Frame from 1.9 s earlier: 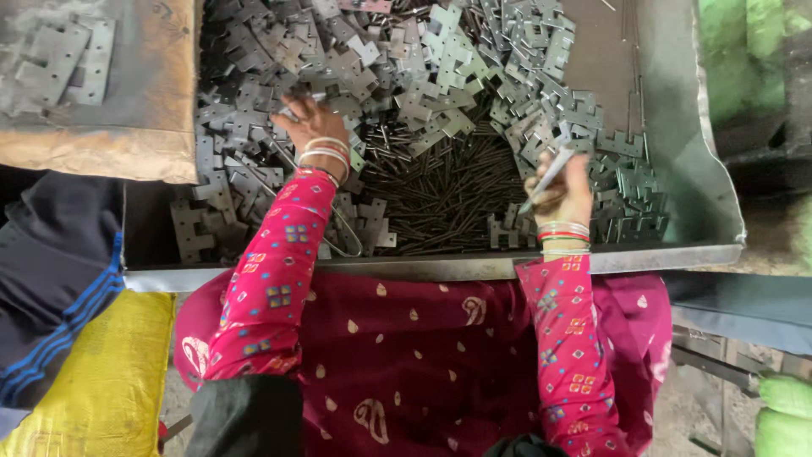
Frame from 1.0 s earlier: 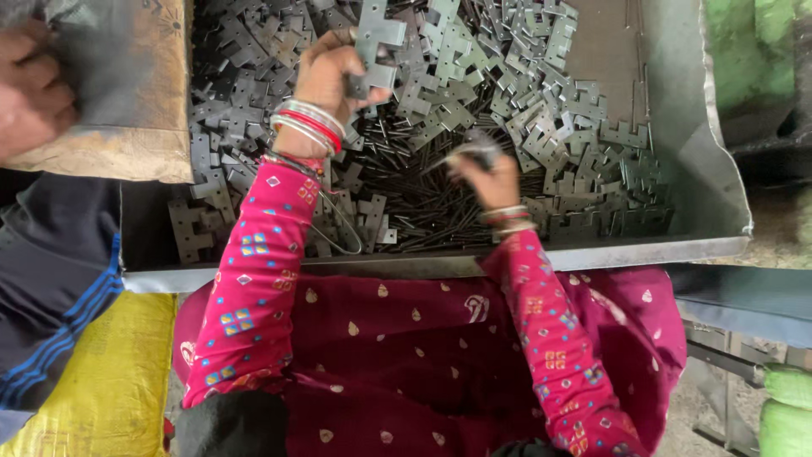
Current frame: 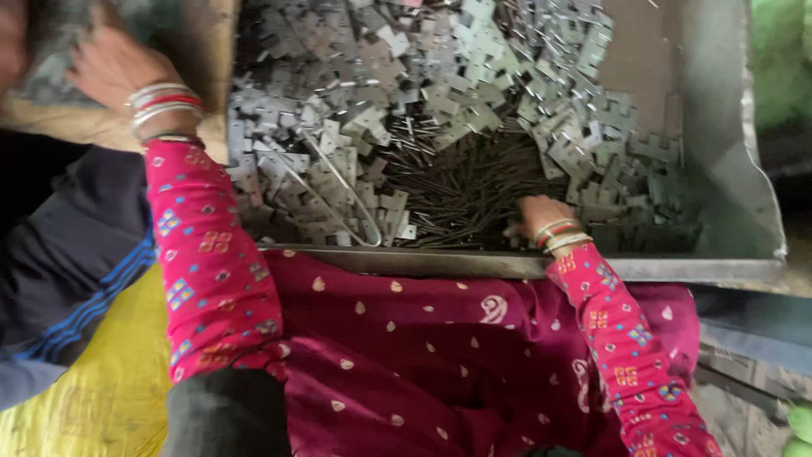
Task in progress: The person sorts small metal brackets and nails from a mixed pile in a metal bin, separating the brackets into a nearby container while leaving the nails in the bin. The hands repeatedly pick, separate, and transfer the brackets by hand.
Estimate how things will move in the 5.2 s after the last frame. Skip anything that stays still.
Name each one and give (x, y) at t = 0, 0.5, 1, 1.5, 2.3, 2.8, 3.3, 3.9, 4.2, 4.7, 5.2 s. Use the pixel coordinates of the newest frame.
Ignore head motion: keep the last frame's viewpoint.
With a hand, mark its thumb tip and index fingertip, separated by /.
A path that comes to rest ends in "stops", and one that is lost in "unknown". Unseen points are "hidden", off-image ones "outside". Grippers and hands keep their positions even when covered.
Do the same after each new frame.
notched metal hinge leaf: (292, 105) (97, 62) (97, 62) hidden hidden hidden hidden hidden hidden hidden hidden
notched metal hinge leaf: (308, 102) (124, 55) (124, 55) hidden hidden hidden hidden hidden hidden hidden hidden
notched metal hinge leaf: hidden hidden hidden (456, 105) (481, 142) (296, 108) (89, 70) hidden hidden hidden hidden
notched metal hinge leaf: hidden (512, 202) (529, 170) (470, 198) (484, 142) hidden hidden hidden hidden hidden hidden
notched metal hinge leaf: hidden hidden hidden hidden hidden hidden hidden hidden hidden (360, 137) (406, 111)
notched metal hinge leaf: hidden hidden hidden hidden hidden (508, 197) (504, 183) (542, 164) (470, 161) (506, 161) (444, 178)
left hand: (119, 31)/(106, 24) (386, 122)/(377, 118) (352, 136)/(345, 131) (429, 98)/(433, 69) (465, 162)/(470, 139) (165, 17)/(170, 27) outside/(138, 25) (365, 159)/(360, 154) (352, 152)/(343, 148) (408, 160)/(404, 154) (400, 101)/(392, 95)
right hand: (511, 233)/(525, 213) (520, 199)/(525, 187) (517, 177)/(511, 170) (464, 207)/(464, 200) (497, 204)/(504, 195) (508, 197)/(519, 187) (514, 171)/(519, 167) (528, 165)/(531, 145) (470, 170)/(472, 161) (531, 160)/(519, 153) (434, 184)/(440, 173)

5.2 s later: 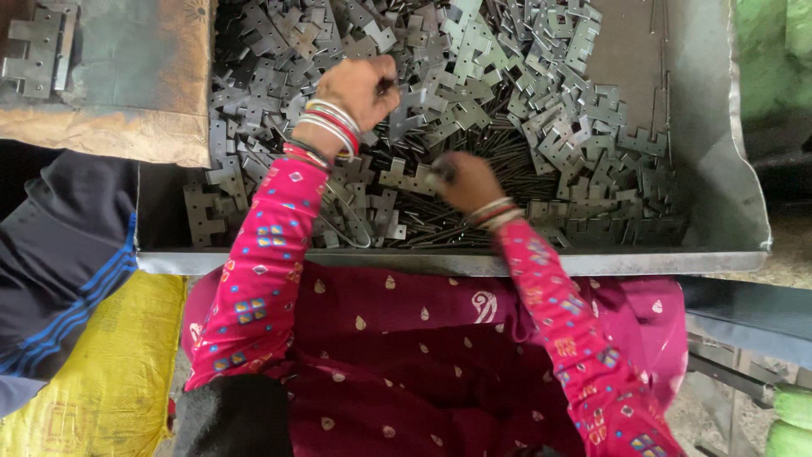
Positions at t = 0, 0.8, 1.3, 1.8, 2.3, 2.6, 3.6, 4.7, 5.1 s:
notched metal hinge leaf: (401, 104) (483, 160) (299, 112) (91, 57) (91, 57) (91, 57) hidden hidden hidden
notched metal hinge leaf: (440, 173) (490, 159) (311, 110) (111, 56) (111, 56) (111, 56) hidden hidden hidden
notched metal hinge leaf: hidden hidden hidden hidden hidden (438, 97) (479, 165) (100, 57) (100, 57)
notched metal hinge leaf: hidden hidden hidden (507, 197) (601, 172) (494, 181) (488, 164) (128, 50) (128, 50)
notched metal hinge leaf: hidden hidden hidden hidden hidden hidden hidden (534, 171) (592, 180)
left hand: (395, 94)/(387, 88) (486, 176)/(471, 150) (289, 39)/(289, 40) (282, 23)/(277, 28) (420, 158)/(416, 151) (431, 164)/(434, 151) (467, 184)/(466, 151) (246, 19)/(231, 14) (381, 131)/(376, 129)
right hand: (430, 179)/(436, 168) (513, 146)/(478, 149) (505, 215)/(522, 200) (497, 209)/(508, 196) (647, 143)/(608, 157) (480, 194)/(494, 187) (489, 179)/(478, 169) (569, 158)/(569, 140) (600, 162)/(587, 154)

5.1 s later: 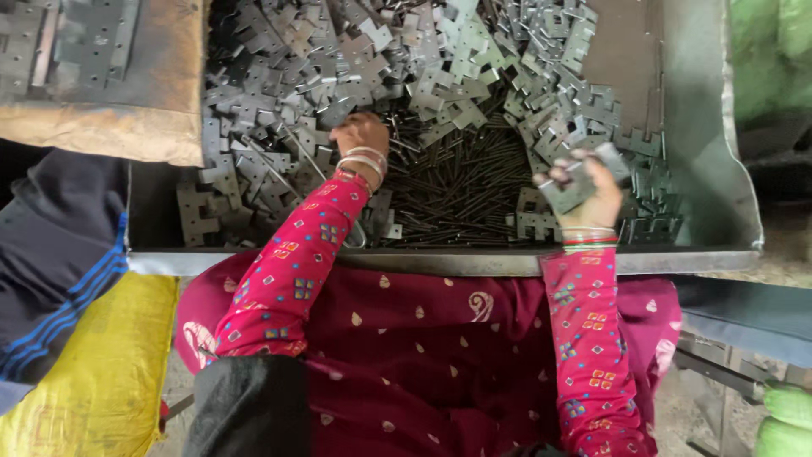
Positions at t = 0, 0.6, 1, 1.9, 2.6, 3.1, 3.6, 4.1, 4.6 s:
notched metal hinge leaf: hidden (427, 93) (427, 48) (422, 76) (73, 40) hidden hidden hidden hidden
notched metal hinge leaf: (584, 178) (449, 203) (459, 206) (426, 76) (97, 40) hidden hidden hidden hidden
notched metal hinge leaf: hidden hidden hidden hidden (360, 132) (389, 157) (424, 157) (477, 148) (326, 112)
notched metal hinge leaf: hidden hidden hidden hidden (536, 185) (523, 153) (485, 154) (522, 178) (382, 134)
left hand: (372, 128)/(367, 126) (420, 122)/(412, 102) (392, 73)/(412, 35) (382, 115)/(373, 106) (311, 88)/(310, 84) (388, 142)/(385, 134) (438, 134)/(436, 114) (490, 162)/(479, 143) (323, 55)/(321, 46)
right hand: (591, 159)/(579, 151) (466, 216)/(463, 205) (470, 210)/(467, 198) (484, 181)/(493, 158) (527, 190)/(532, 176) (517, 157)/(506, 152) (478, 160)/(481, 154) (529, 160)/(509, 164) (526, 197)/(541, 187)

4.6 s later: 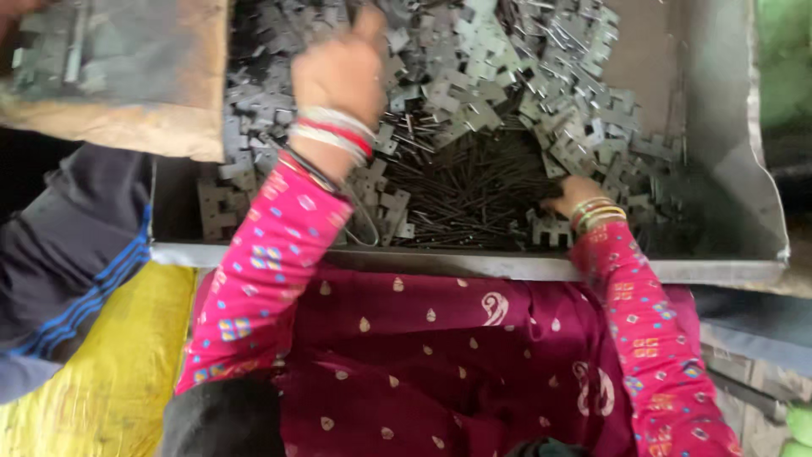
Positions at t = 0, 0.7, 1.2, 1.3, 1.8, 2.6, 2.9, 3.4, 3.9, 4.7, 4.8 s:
notched metal hinge leaf: (350, 113) (119, 51) hidden hidden hidden hidden hidden hidden hidden hidden hidden
notched metal hinge leaf: (404, 136) (144, 46) hidden hidden hidden hidden hidden hidden hidden hidden hidden
notched metal hinge leaf: hidden hidden hidden (450, 95) (453, 111) (479, 150) (352, 115) (103, 48) (103, 48) hidden hidden
notched metal hinge leaf: hidden (521, 209) (561, 166) (510, 188) (488, 194) (486, 151) (363, 115) (129, 47) (129, 47) hidden hidden
notched metal hinge leaf: hidden hidden hidden hidden hidden hidden hidden hidden hidden (413, 119) (418, 99)
notched metal hinge leaf: hidden hidden hidden hidden hidden hidden hidden hidden (599, 178) (594, 154) (569, 163)
left hand: (350, 56)/(348, 48) (387, 95)/(385, 87) (420, 150)/(420, 119) (443, 155)/(439, 119) (461, 110)/(462, 113) (456, 164)/(454, 151) (198, 16)/(190, 7) (371, 70)/(358, 61) (440, 119)/(444, 104) (418, 90)/(422, 93) (417, 84)/(425, 89)
right hand: (544, 204)/(560, 194) (539, 183)/(543, 176) (536, 174)/(534, 170) (503, 200)/(502, 183) (501, 201)/(496, 192) (497, 187)/(478, 179) (540, 228)/(541, 201) (551, 227)/(549, 206) (599, 177)/(592, 161) (589, 145)/(575, 138) (563, 156)/(545, 145)

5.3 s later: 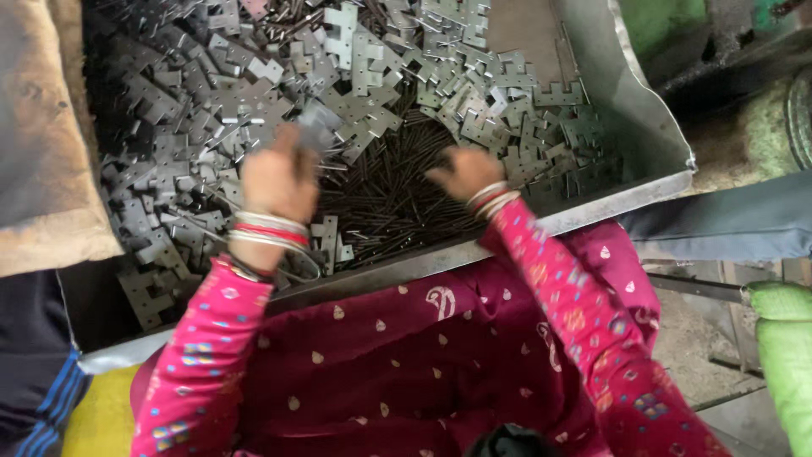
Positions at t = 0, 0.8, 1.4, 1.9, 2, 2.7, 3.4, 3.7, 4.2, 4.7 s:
notched metal hinge leaf: (315, 129) outside hidden hidden hidden hidden hidden hidden hidden hidden
notched metal hinge leaf: (321, 127) (9, 159) hidden hidden hidden hidden hidden hidden hidden hidden
notched metal hinge leaf: hidden hidden (371, 161) (332, 156) (308, 141) (197, 88) outside hidden hidden hidden
notched metal hinge leaf: hidden (462, 158) (431, 159) (426, 152) (464, 121) (205, 87) outside hidden hidden hidden
notched metal hinge leaf: hidden hidden hidden hidden (359, 162) (359, 162) (359, 162) (359, 162) (369, 154) (248, 90)
notched metal hinge leaf: hidden hidden hidden hidden hidden hidden (453, 118) (508, 102) (393, 163) (480, 128)
left hand: (300, 153)/(293, 131) (341, 136)/(322, 106) (351, 167)/(346, 160) (317, 135)/(317, 120) (298, 127)/(301, 116) (192, 133)/(179, 105) (308, 150)/(297, 134) (354, 175)/(346, 151) (362, 160)/(358, 158) (255, 78)/(278, 75)
right hand: (437, 175)/(451, 165) (478, 138)/(468, 135) (438, 171)/(439, 159) (430, 166)/(430, 157) (449, 136)/(450, 129) (434, 150)/(455, 116) (456, 139)/(466, 129) (526, 126)/(523, 115) (406, 170)/(402, 159) (467, 114)/(458, 108)

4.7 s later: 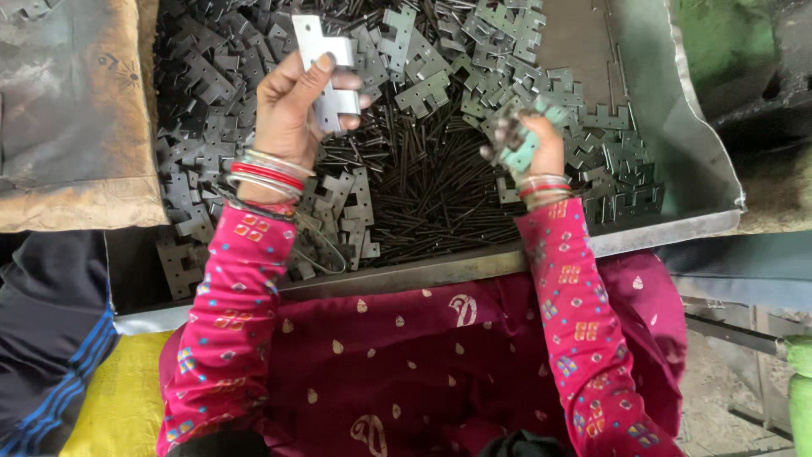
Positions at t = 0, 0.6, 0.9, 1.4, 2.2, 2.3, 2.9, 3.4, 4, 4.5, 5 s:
notched metal hinge leaf: (325, 74) (382, 137) (260, 135) (30, 131) (30, 131) (30, 131) (30, 131) hidden hidden hidden hidden
notched metal hinge leaf: (530, 137) (388, 137) (271, 133) (55, 127) (55, 127) (55, 127) (55, 127) hidden hidden hidden hidden
notched metal hinge leaf: hidden hidden hidden hidden (376, 142) (358, 133) (435, 173) (217, 66) (7, 153) (17, 148) (27, 144)
notched metal hinge leaf: hidden hidden hidden (496, 176) (404, 169) (427, 157) (440, 170) (234, 60) (134, 100) (58, 131) (58, 131)
notched metal hinge leaf: hidden hidden hidden hidden hidden hidden hidden hidden hidden (547, 107) (398, 176)
left hand: (328, 64)/(347, 64) (366, 153)/(364, 135) (63, 97)/(49, 89) (358, 156)/(351, 159) (377, 113)/(388, 120) (363, 101)/(381, 112) (434, 196)/(427, 175) (226, 94)/(226, 89) (71, 40)/(26, 45) (370, 188)/(356, 184) (348, 112)/(357, 122)
right hand: (517, 122)/(509, 116) (453, 188)/(462, 179) (500, 189)/(522, 178) (524, 151)/(512, 153) (406, 184)/(421, 176) (423, 164)/(435, 160) (454, 166)/(438, 170) (488, 144)/(498, 129) (490, 149)/(498, 127) (561, 140)/(550, 121) (406, 183)/(413, 182)

